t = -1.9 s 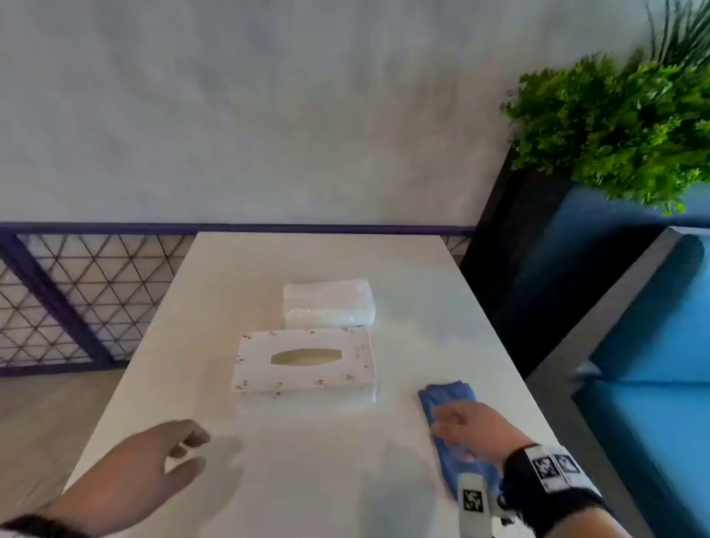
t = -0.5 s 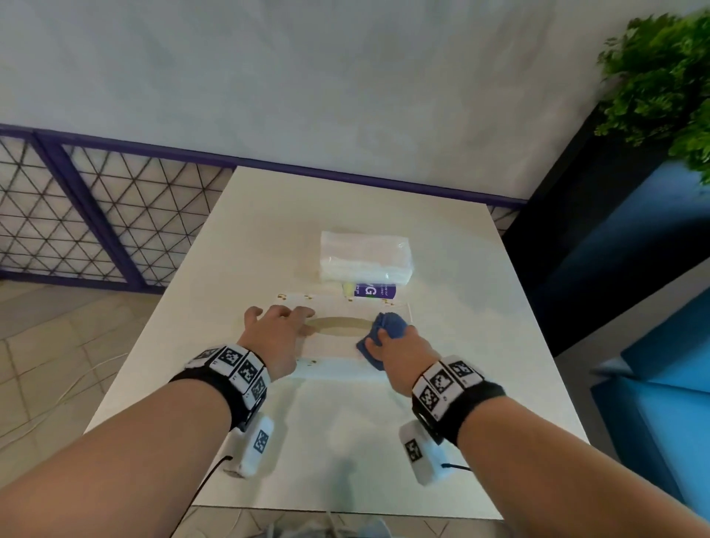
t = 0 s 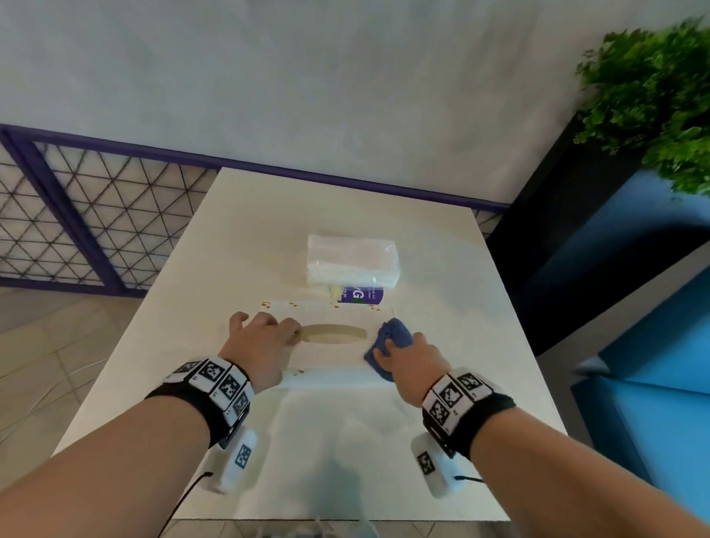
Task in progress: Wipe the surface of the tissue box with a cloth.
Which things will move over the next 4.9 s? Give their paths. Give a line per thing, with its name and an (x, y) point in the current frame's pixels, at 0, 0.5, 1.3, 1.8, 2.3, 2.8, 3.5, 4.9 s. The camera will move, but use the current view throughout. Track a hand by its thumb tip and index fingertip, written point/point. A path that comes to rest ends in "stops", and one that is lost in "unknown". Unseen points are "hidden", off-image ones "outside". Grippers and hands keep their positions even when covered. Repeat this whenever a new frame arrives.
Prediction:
blue cloth: (389, 342) (411, 362) (356, 345) (363, 357) (382, 361) (350, 340) (346, 383) (351, 334)
white tissue box cover: (328, 342) (327, 352) (303, 337) (301, 341) (329, 350) (323, 346) (332, 345) (321, 371)
left hand: (275, 364)/(300, 330) (261, 352)/(302, 331) (374, 406)/(338, 357) (375, 408)/(337, 356) (341, 408)/(320, 335) (340, 405)/(312, 338) (340, 414)/(318, 345) (333, 407)/(310, 341)
right hand: (398, 371)/(378, 348) (432, 371)/(401, 351) (348, 392)/(347, 348) (363, 396)/(356, 365) (385, 343)/(378, 316) (338, 368)/(343, 329) (348, 405)/(332, 375) (345, 339)/(349, 308)

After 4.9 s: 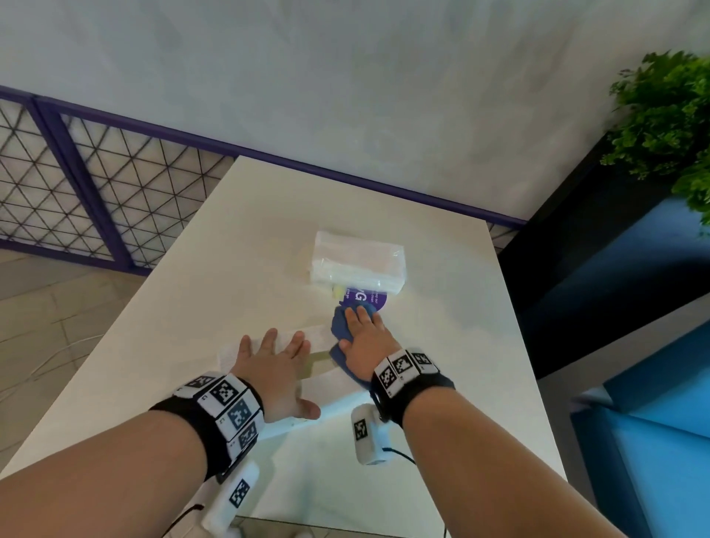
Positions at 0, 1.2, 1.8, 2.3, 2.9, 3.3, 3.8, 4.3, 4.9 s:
blue cloth: (348, 336) (365, 343) (332, 373) (391, 369) (361, 363) (364, 353) (436, 352) (383, 346) (395, 270)
white tissue box cover: (313, 372) (312, 385) (321, 383) (328, 393) (354, 327) (360, 329) (362, 390) (332, 319) (350, 299)
left hand: (321, 410)/(306, 339) (312, 418)/(316, 348) (288, 410)/(318, 350) (317, 411)/(333, 372) (353, 336)/(352, 334) (353, 321)/(361, 330) (371, 372)/(374, 355) (352, 379)/(369, 294) (353, 331)/(341, 273)
right hand: (342, 341)/(350, 309) (350, 367)/(361, 331) (317, 400)/(322, 364) (402, 360)/(400, 340) (358, 365)/(367, 320) (341, 378)/(363, 322) (422, 307)/(433, 327) (397, 300)/(398, 312) (383, 286)/(387, 254)

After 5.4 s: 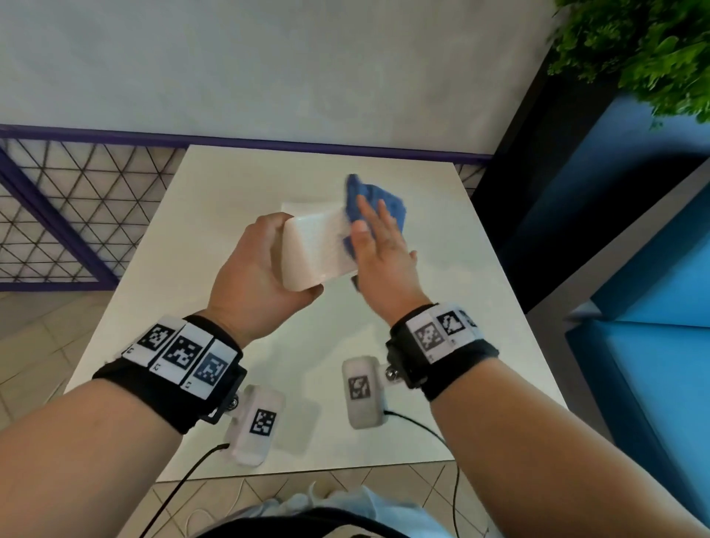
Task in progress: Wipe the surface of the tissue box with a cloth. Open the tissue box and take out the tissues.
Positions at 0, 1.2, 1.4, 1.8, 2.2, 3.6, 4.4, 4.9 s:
blue cloth: (373, 209) (299, 244) (288, 258) (291, 270) (364, 276) (311, 235) (350, 285) (420, 335)
white tissue box cover: (317, 250) (300, 258) (324, 270) (324, 267) (305, 273) (293, 255) (293, 259) (275, 317)
left hand: (320, 287)/(294, 225) (292, 289)/(276, 217) (280, 310)/(262, 245) (283, 301)/(265, 243) (273, 317)/(253, 248) (314, 280)/(293, 228) (291, 304)/(265, 242) (294, 338)/(302, 297)
right hand: (355, 220)/(357, 194) (288, 287)/(295, 196) (280, 280)/(285, 224) (288, 260)/(298, 218) (363, 251)/(364, 225) (301, 271)/(306, 194) (363, 231)/(351, 207) (420, 314)/(407, 285)

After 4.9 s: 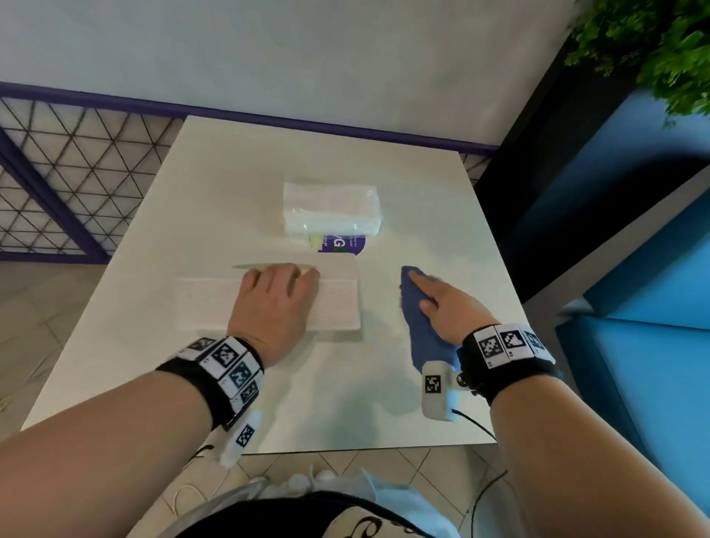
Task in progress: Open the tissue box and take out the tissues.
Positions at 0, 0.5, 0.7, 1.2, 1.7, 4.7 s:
white tissue box cover: (277, 297) (283, 290) (303, 291) (294, 292) (294, 294) (415, 219)
clear plastic tissue pack: (332, 209) (332, 209) (332, 209) (332, 209) (332, 209) (222, 280)
left hand: (297, 319)/(307, 278) (298, 361)/(324, 311) (314, 363)/(344, 311) (287, 383)/(287, 372) (290, 375)/(291, 366) (130, 342)/(129, 288)
right hand: (424, 301)/(411, 272) (418, 345)/(414, 311) (419, 338)/(417, 305) (306, 339)/(300, 245) (323, 335)/(293, 251) (257, 254)/(259, 248)

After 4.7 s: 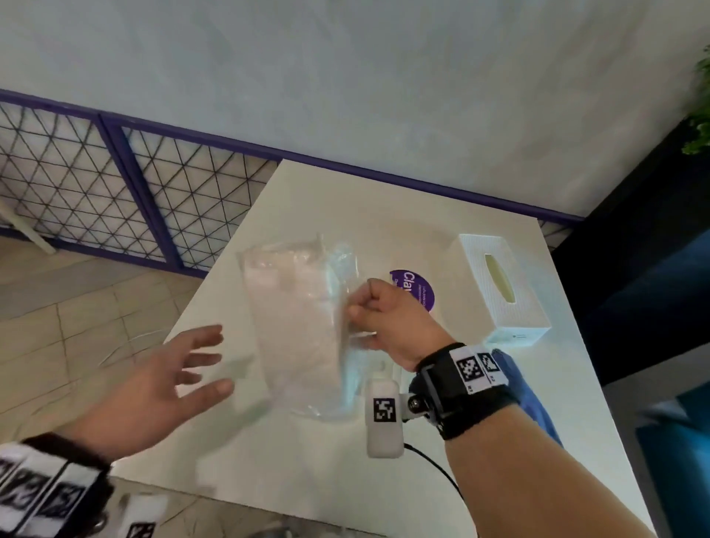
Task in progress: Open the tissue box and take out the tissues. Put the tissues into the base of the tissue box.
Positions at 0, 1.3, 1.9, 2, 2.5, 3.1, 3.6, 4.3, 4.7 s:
clear plastic tissue pack: (302, 327) (257, 392) (253, 391) (252, 391) (254, 388) (249, 388) (246, 385) (242, 387) (221, 380)
stack of white tissues: hidden hidden hidden hidden hidden hidden hidden (285, 377) (285, 357)
left hand: (228, 390)/(230, 331) (287, 436)/(282, 345) (284, 444)/(276, 344) (284, 443)/(276, 345) (284, 436)/(276, 341) (285, 431)/(271, 340) (283, 431)/(265, 340) (282, 436)/(266, 342) (257, 419)/(244, 336)
right hand: (347, 313)/(351, 310) (288, 388)/(289, 358) (321, 357)/(317, 346) (310, 353)/(311, 341) (314, 351)/(318, 358) (310, 359)/(314, 378) (299, 338)/(312, 366) (288, 363)/(317, 382) (320, 333)/(322, 333)

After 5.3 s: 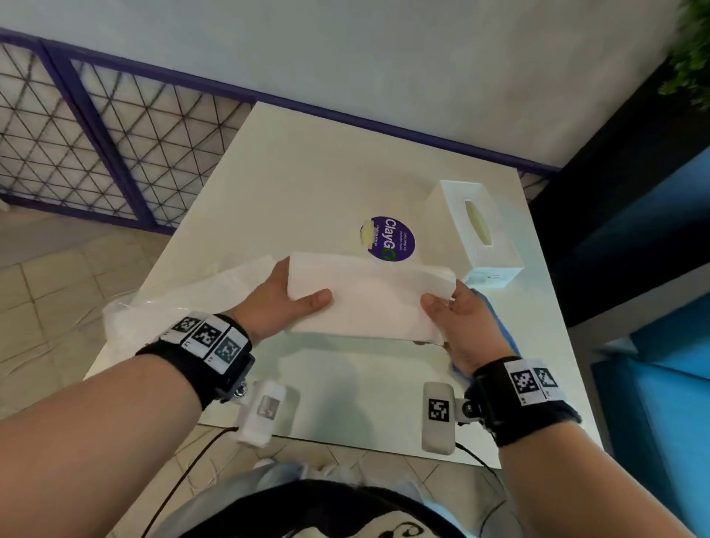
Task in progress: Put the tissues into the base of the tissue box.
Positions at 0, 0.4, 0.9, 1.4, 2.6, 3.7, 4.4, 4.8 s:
clear plastic tissue pack: (177, 311) (177, 311) (177, 311) (177, 311) (189, 319) (182, 330) (174, 331) (174, 331)
stack of white tissues: (369, 297) (366, 340) (383, 314) (393, 299) (378, 288) stops
stack of white tissues: hidden hidden hidden hidden hidden (272, 279) (384, 317) (379, 343)
left hand: (331, 295)/(303, 260) (320, 353)/(322, 328) (336, 309)/(325, 285) (344, 286)/(327, 260) (236, 336)/(199, 278) (239, 341)/(202, 287) (345, 332)/(333, 286) (335, 350)/(344, 309)
right hand: (423, 297)/(419, 279) (411, 365)/(407, 342) (419, 332)/(429, 323) (427, 303)/(442, 294) (238, 295)/(251, 298) (296, 251)/(312, 245) (416, 321)/(427, 301) (410, 365)/(422, 327)

